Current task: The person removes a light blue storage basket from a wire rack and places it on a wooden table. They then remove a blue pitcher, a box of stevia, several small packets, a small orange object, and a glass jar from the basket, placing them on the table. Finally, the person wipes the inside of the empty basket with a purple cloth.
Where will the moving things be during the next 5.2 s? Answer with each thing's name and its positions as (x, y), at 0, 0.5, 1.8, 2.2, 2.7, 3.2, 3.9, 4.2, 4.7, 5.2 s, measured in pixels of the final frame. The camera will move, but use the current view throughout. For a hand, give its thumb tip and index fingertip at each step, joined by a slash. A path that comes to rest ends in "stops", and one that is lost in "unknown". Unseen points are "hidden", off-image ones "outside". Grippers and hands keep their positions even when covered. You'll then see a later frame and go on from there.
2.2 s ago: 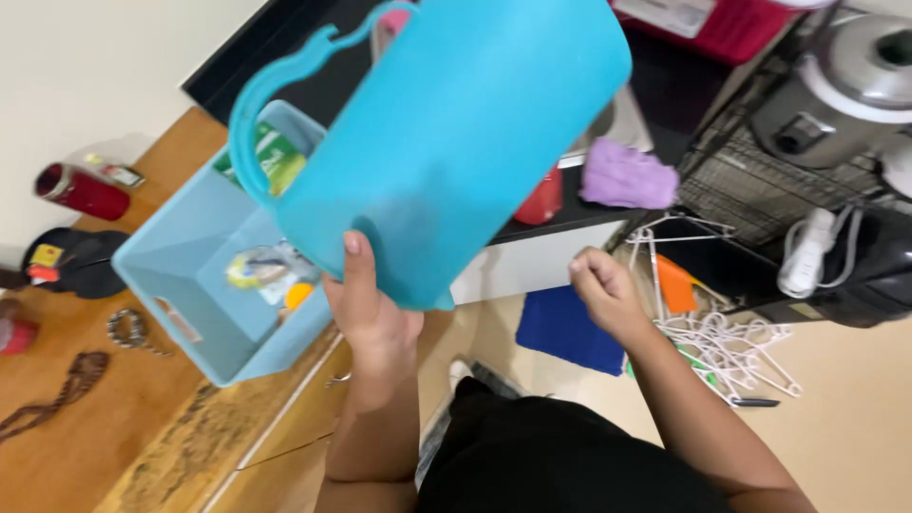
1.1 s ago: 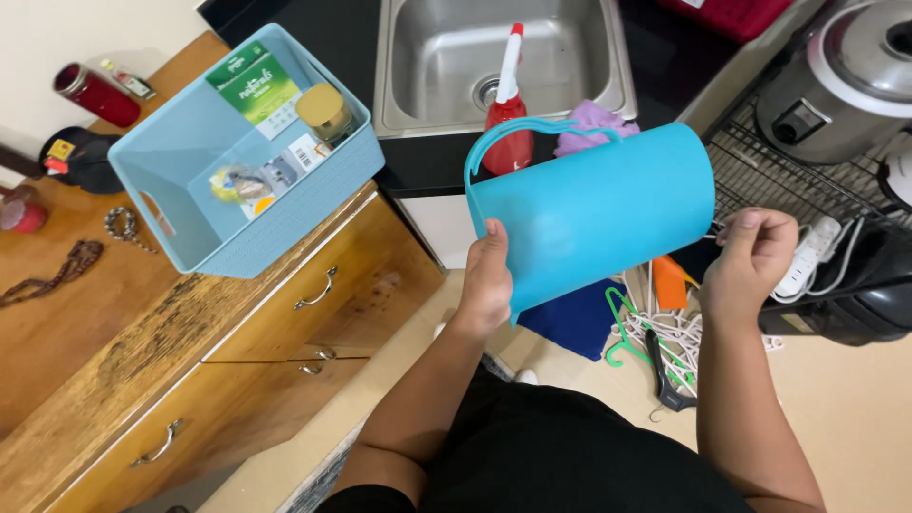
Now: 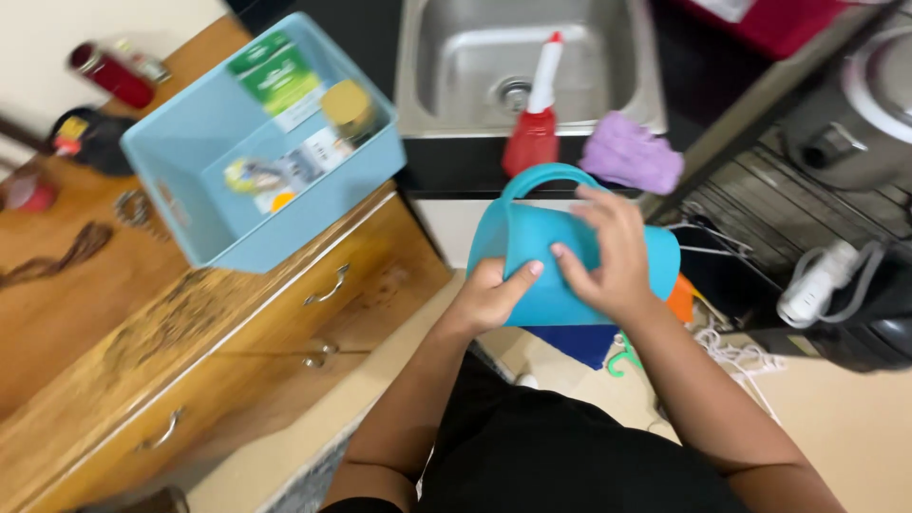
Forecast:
turquoise plastic pitcher: (570, 264) (462, 226) outside outside outside outside outside stops
green stevia box: (278, 81) (278, 81) (278, 81) (278, 81) (307, 75) (262, 31) (222, 32) (216, 47) (257, 73) (273, 67)
left hand: (540, 264)/(536, 292) (421, 223)/(382, 245) (311, 49)/(308, 18) (259, 43)/(243, 21) (282, 99)/(278, 85) (245, 63)/(229, 50) (169, 36)/(136, 17) (163, 34)/(124, 31) (178, 52)/(185, 54) (221, 68)/(235, 61)
right hand: (551, 249)/(566, 209) (443, 182)/(482, 127) outside outside outside outside outside (203, 49)/outside (262, 82)/(244, 33) (296, 55)/(276, 30)

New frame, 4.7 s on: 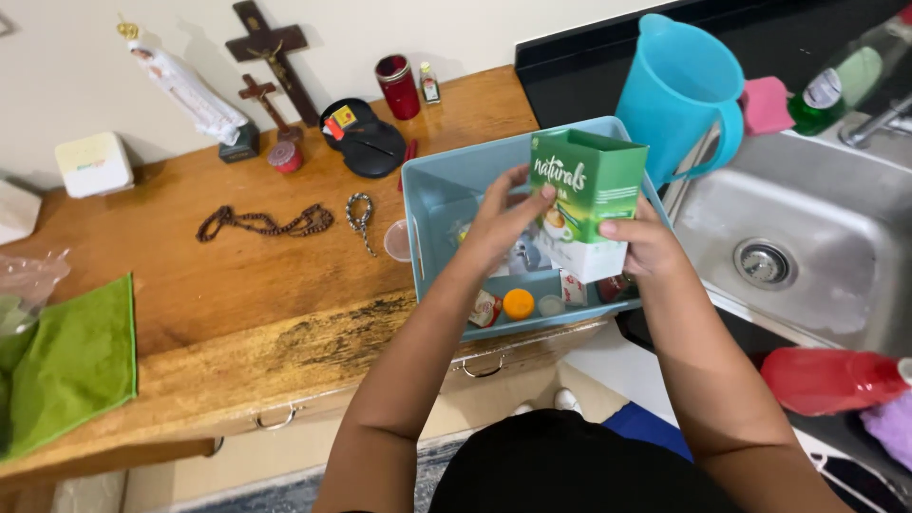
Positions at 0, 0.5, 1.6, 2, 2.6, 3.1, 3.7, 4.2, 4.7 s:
green stevia box: (584, 202) (616, 216) outside outside (775, 415) (639, 256) (738, 165) (699, 112) (674, 105)
left hand: (557, 185)/(534, 165) (598, 225)/(592, 203) (871, 424)/(856, 360) outside (786, 444)/(717, 395) (619, 284)/(583, 236) (615, 195)/(613, 192) (612, 238)/(603, 236) (596, 248)/(592, 246)
right hand: (601, 228)/(602, 170) (674, 238)/(653, 195) outside outside (829, 388)/(785, 362) (709, 235)/(687, 221) (812, 175)/(786, 153) (759, 111)/(740, 94) (726, 99)/(712, 80)

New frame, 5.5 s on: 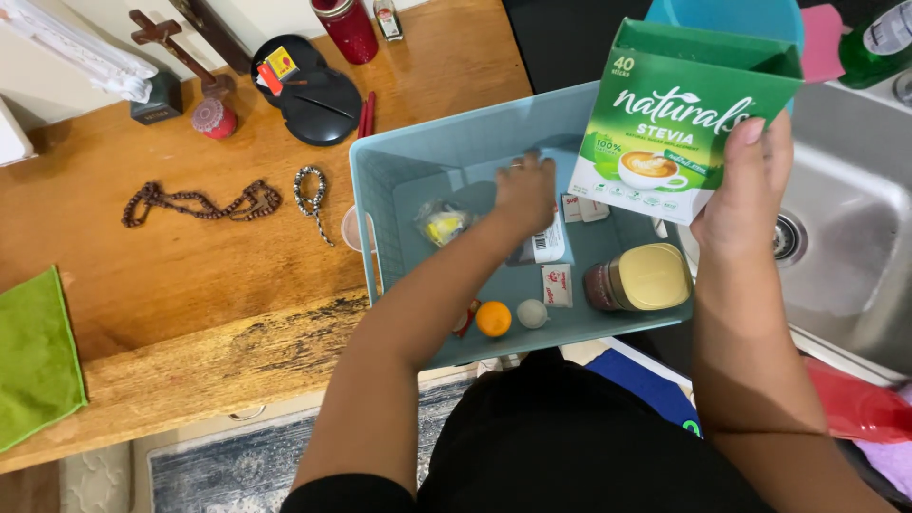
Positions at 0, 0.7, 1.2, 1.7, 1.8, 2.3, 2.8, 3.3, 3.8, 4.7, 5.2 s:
green stevia box: (677, 123) (707, 127) (770, 103) (712, 159) (703, 172) (653, 231) (704, 305) (872, 376) outside (819, 392) (797, 380)
white sugar packet: (591, 209) (579, 165) (582, 184) (557, 220) stops
left hand: (545, 205)/(545, 173) (567, 166)/(583, 164) (545, 207)/(583, 183) (536, 220)/(565, 193) (535, 214)/(559, 179) (554, 277)/(556, 202) (597, 329)/(608, 260) (747, 382)/(743, 308) (845, 422)/(804, 352) (799, 434)/(734, 366) (791, 418)/(722, 357)
right hand: (752, 128)/(735, 80) (799, 135)/(772, 89) (895, 131)/(839, 72) (835, 184)/(768, 113) (821, 194)/(764, 123) (757, 261)/(705, 187) (827, 360)/(765, 266) outside outside outside/(872, 350) (881, 377)/(854, 335)

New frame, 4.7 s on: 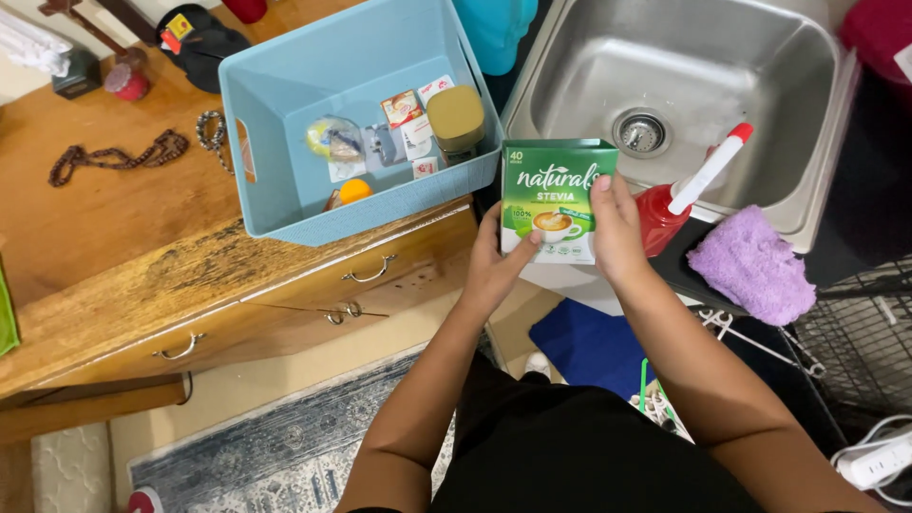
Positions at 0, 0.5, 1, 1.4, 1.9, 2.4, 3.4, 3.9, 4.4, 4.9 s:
green stevia box: (556, 201) (556, 205) (553, 197) (544, 190) (552, 184) (529, 192) stops
orange creamer packet strip: (333, 200) (333, 200) (333, 200) (333, 200) (333, 200) (333, 200) (333, 200) (343, 237) (282, 155) (299, 87)
left hand: (542, 235)/(511, 203) (546, 232)/(517, 208) (544, 224)/(519, 204) (536, 224)/(506, 187) (528, 209)/(498, 172) (523, 230)/(493, 192) (222, 125)/(233, 120) (216, 122)/(228, 117) (229, 122)/(229, 107) (273, 92)/(254, 40)
right hand: (601, 173)/(588, 158) (594, 178)/(591, 160) (603, 169)/(593, 150) (586, 176)/(586, 155) (582, 189)/(595, 166) (582, 159)/(625, 118) (273, 193)/(286, 187) (338, 227)/(339, 209) (283, 157)/(285, 161) (319, 55)/(317, 58)

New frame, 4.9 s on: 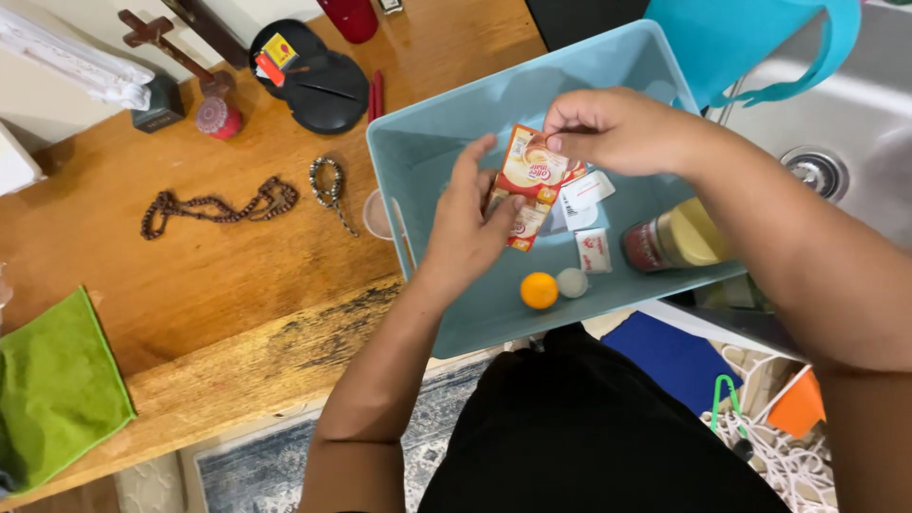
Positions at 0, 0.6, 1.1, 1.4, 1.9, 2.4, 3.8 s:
orange creamer packet strip: (527, 185) (526, 151) (501, 144) (502, 148) (509, 146) (511, 160) (514, 144)
white sugar packet: (594, 251) (594, 251) (597, 247) (599, 256) (570, 135) (576, 155) (527, 165)
white sugar packet: (587, 190) (587, 190) (587, 190) (587, 190) (587, 190) (587, 190) (584, 108)
left hand: (515, 205)/(495, 141) (519, 143)/(518, 145) (488, 142)/(484, 123) (490, 145)/(487, 127) (500, 155)/(503, 129) (508, 166)/(516, 159) (529, 181)/(522, 184)
right hand: (561, 147)/(552, 148) (563, 211)/(555, 207) (593, 236)/(585, 232) (607, 250)/(596, 241) (586, 136)/(563, 117) (578, 163)/(574, 149) (571, 134)/(555, 131)

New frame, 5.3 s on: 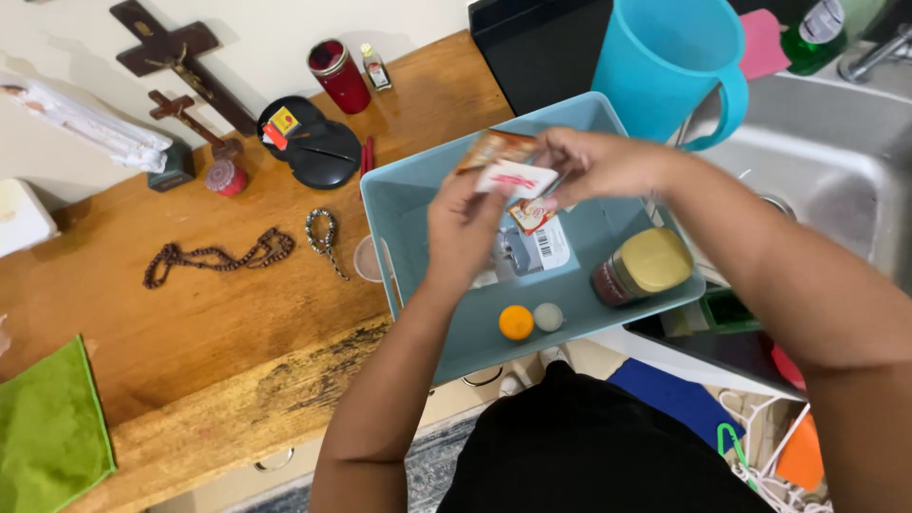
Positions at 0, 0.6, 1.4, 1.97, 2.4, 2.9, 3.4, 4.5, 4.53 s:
orange creamer packet strip: (496, 150) (465, 144) (465, 164) (499, 161) (530, 180) (548, 190) hidden (475, 244) (474, 245)
orange creamer packet: (532, 214) (532, 214) (532, 214) (532, 214) (532, 214) (558, 196) hidden (477, 256) (475, 257)
white sugar packet: (516, 180) (492, 175) (486, 192) (522, 172) (582, 154) (583, 152) (584, 126) (500, 205) (500, 206)
white sugar packet: (522, 181) (495, 176) (485, 192) (522, 173) (582, 154) (584, 151) (586, 125) (499, 206) (499, 207)
white sugar packet: hidden (576, 195) (494, 182) (524, 169) (578, 155) (575, 157) (574, 133) (503, 196) (504, 197)
left hand: (509, 192)/(507, 179) (488, 172)/(477, 164) (470, 175)/(481, 170) (532, 177)/(525, 178) (533, 179)/(525, 186) (555, 201)/(536, 190) (555, 194)/(538, 185) (478, 253)/(471, 237) (474, 246)/(467, 232)
right hand: (546, 215)/(528, 169) (576, 180)/(564, 174) (500, 194)/(499, 167) (528, 186)/(525, 162) (588, 163)/(580, 144) (584, 160)/(578, 140) (588, 133)/(586, 112) (500, 208)/(487, 191) (500, 210)/(487, 193)

